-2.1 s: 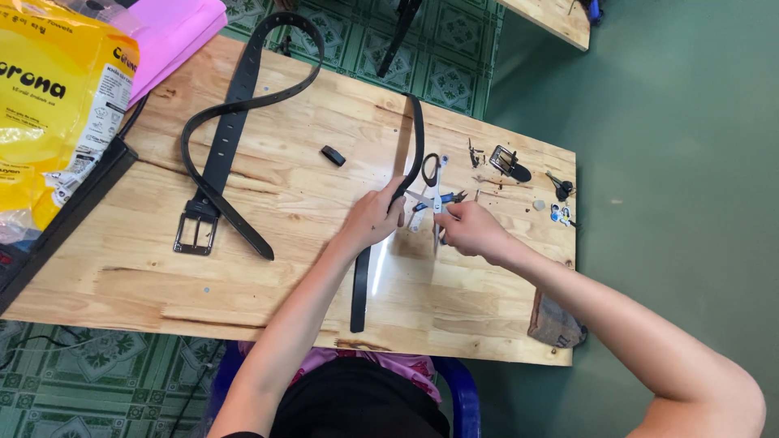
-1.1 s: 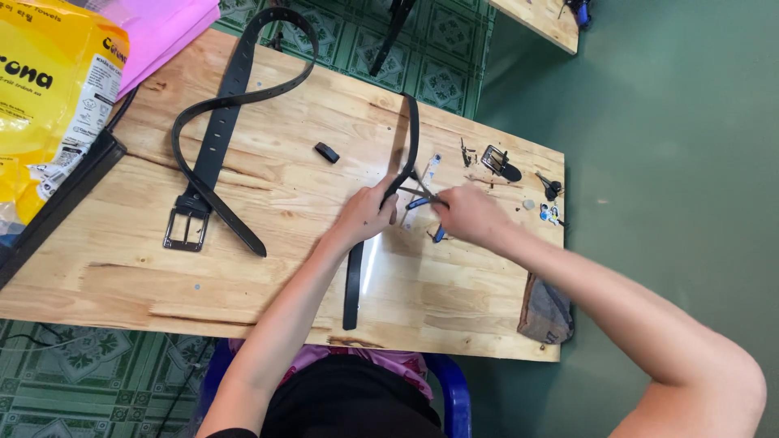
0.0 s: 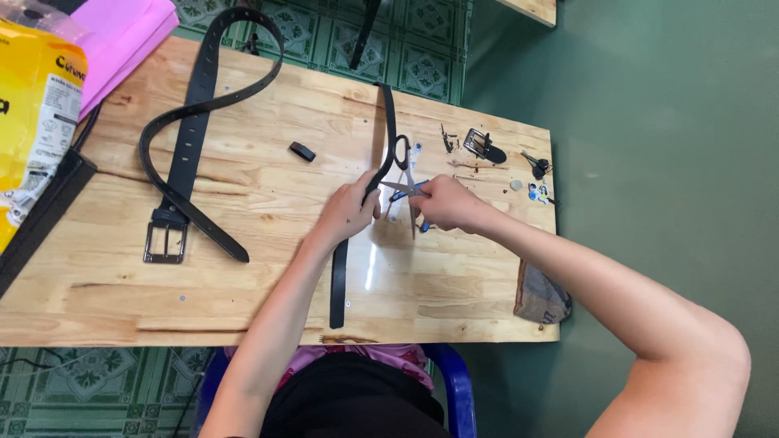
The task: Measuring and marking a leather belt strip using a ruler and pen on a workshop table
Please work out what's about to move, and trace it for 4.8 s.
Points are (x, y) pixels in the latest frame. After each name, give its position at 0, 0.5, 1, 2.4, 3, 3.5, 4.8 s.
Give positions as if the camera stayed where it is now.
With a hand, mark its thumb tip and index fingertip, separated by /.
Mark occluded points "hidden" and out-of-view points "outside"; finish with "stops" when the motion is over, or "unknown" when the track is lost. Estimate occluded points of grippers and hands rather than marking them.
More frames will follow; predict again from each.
black-handled scissors: (411, 191) (406, 188) (403, 191) (412, 183) (404, 177) (397, 178) (397, 181)
left hand: (376, 193)/(384, 178) (372, 195)/(381, 177) (369, 194)/(382, 179) (366, 176)/(382, 163) (362, 174)/(375, 161) (362, 175)/(374, 161) (366, 183)/(380, 162)
right hand: (411, 202)/(419, 215) (437, 189)/(430, 187) (436, 205)/(429, 197) (430, 211)/(418, 181) (462, 217)/(426, 191) (438, 202)/(411, 188) (406, 183)/(416, 185)

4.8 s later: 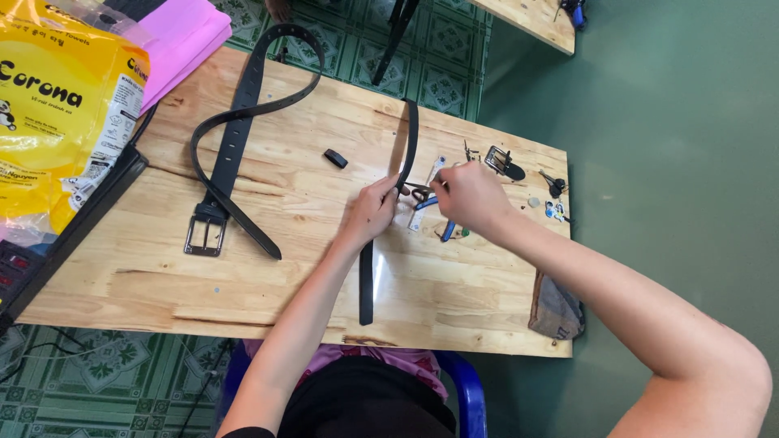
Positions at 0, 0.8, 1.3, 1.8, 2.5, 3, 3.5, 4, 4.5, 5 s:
black-handled scissors: (427, 189) (437, 190) (440, 198) (444, 195) (441, 198) (439, 201) (445, 194) (445, 190) (445, 202) (446, 200)
left hand: (397, 189)/(411, 170) (393, 187)/(407, 174) (393, 188)/(407, 171) (398, 192)/(415, 177) (397, 193)/(414, 179) (396, 191)/(412, 176) (398, 189)/(414, 186) stops
right hand: (436, 190)/(444, 193) (444, 181)/(450, 180) (462, 202)/(451, 190) (469, 197)/(456, 191) (471, 197)/(456, 191) (443, 209)/(441, 218) (458, 206)/(457, 205) (465, 198)/(457, 196) (452, 203)/(456, 209) (456, 211)/(458, 200)

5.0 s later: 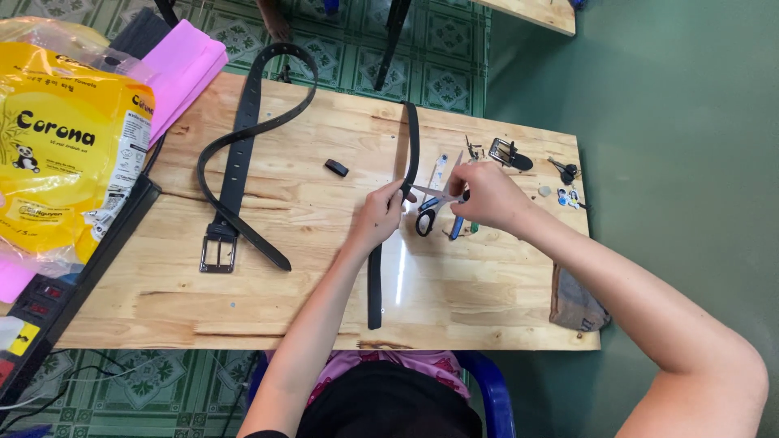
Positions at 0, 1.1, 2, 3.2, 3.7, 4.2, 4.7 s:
black-handled scissors: (444, 197) (442, 192) (428, 183) (444, 188) (440, 177) (436, 183) (443, 183)
right hand: (455, 208)/(456, 196) (447, 196)/(442, 196) (467, 204)/(440, 190) (445, 189)/(450, 190) (438, 177)/(451, 177) (437, 184)/(443, 180) (455, 189)/(450, 178)

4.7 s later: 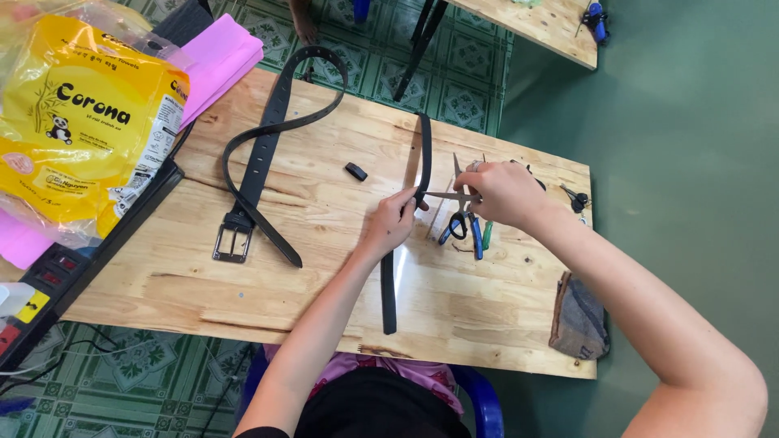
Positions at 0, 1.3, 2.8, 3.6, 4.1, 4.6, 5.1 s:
black-handled scissors: (461, 197) (497, 196) (498, 210) (494, 214) (496, 213) (481, 218) (463, 225)
left hand: (412, 198)/(428, 187) (408, 194)/(421, 183) (417, 192)/(424, 203) (420, 193)/(420, 215) (435, 210)/(433, 203) (423, 202)/(419, 182) (433, 207)/(433, 186)
right hand: (473, 204)/(469, 193) (503, 204)/(497, 204) (493, 216)/(489, 215) (493, 219)/(488, 217) (496, 217)/(490, 213) (476, 228)/(476, 227) (468, 235)/(464, 226)

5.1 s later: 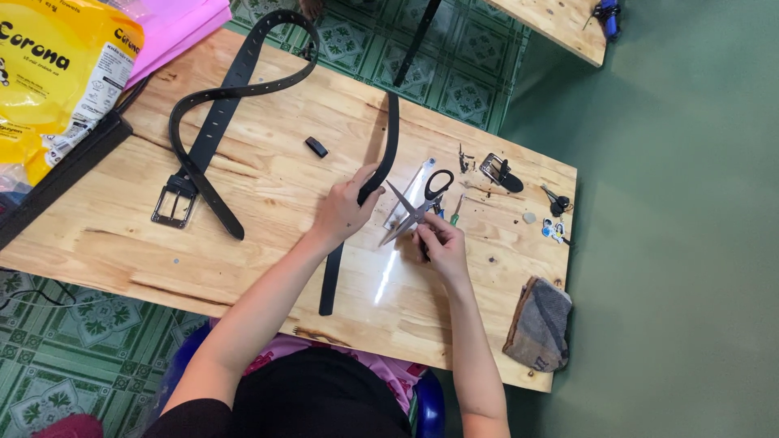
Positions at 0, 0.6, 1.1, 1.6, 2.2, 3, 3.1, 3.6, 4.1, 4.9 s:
black-handled scissors: (416, 214) (423, 210) (431, 207) (449, 205) (488, 204) (487, 207) (492, 207) (498, 207) (491, 210) (489, 213)
right hand: (422, 226)/(417, 215) (426, 222)/(421, 212) (432, 220)/(427, 207) (451, 215)/(449, 201) (477, 214)/(474, 205) (486, 210)/(486, 197) (492, 213)/(493, 196) (478, 216)/(498, 197) (485, 220)/(489, 200) (484, 224)/(488, 206)

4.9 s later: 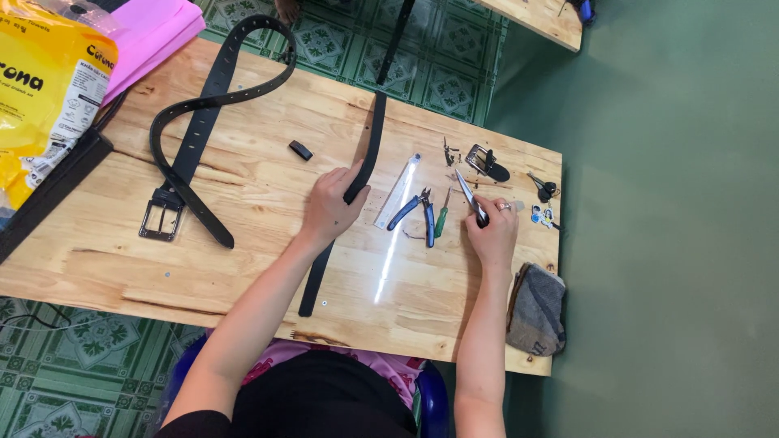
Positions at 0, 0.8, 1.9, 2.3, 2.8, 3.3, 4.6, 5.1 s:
blue-handled cutting pliers: (417, 212) (417, 208) (480, 203) (442, 218) (420, 234) (431, 237) (381, 222) (377, 222)
small metal ruler: (397, 192) (397, 192) (397, 192) (397, 192) (397, 191) (424, 192) (431, 196) (431, 196)
right hand: (473, 216)/(475, 197) (425, 216)/(428, 199) (479, 201)/(480, 190) (410, 214)/(400, 218) (392, 224)/(397, 223) (417, 223)/(418, 216) (391, 230)/(394, 217) (385, 242)/(388, 220)

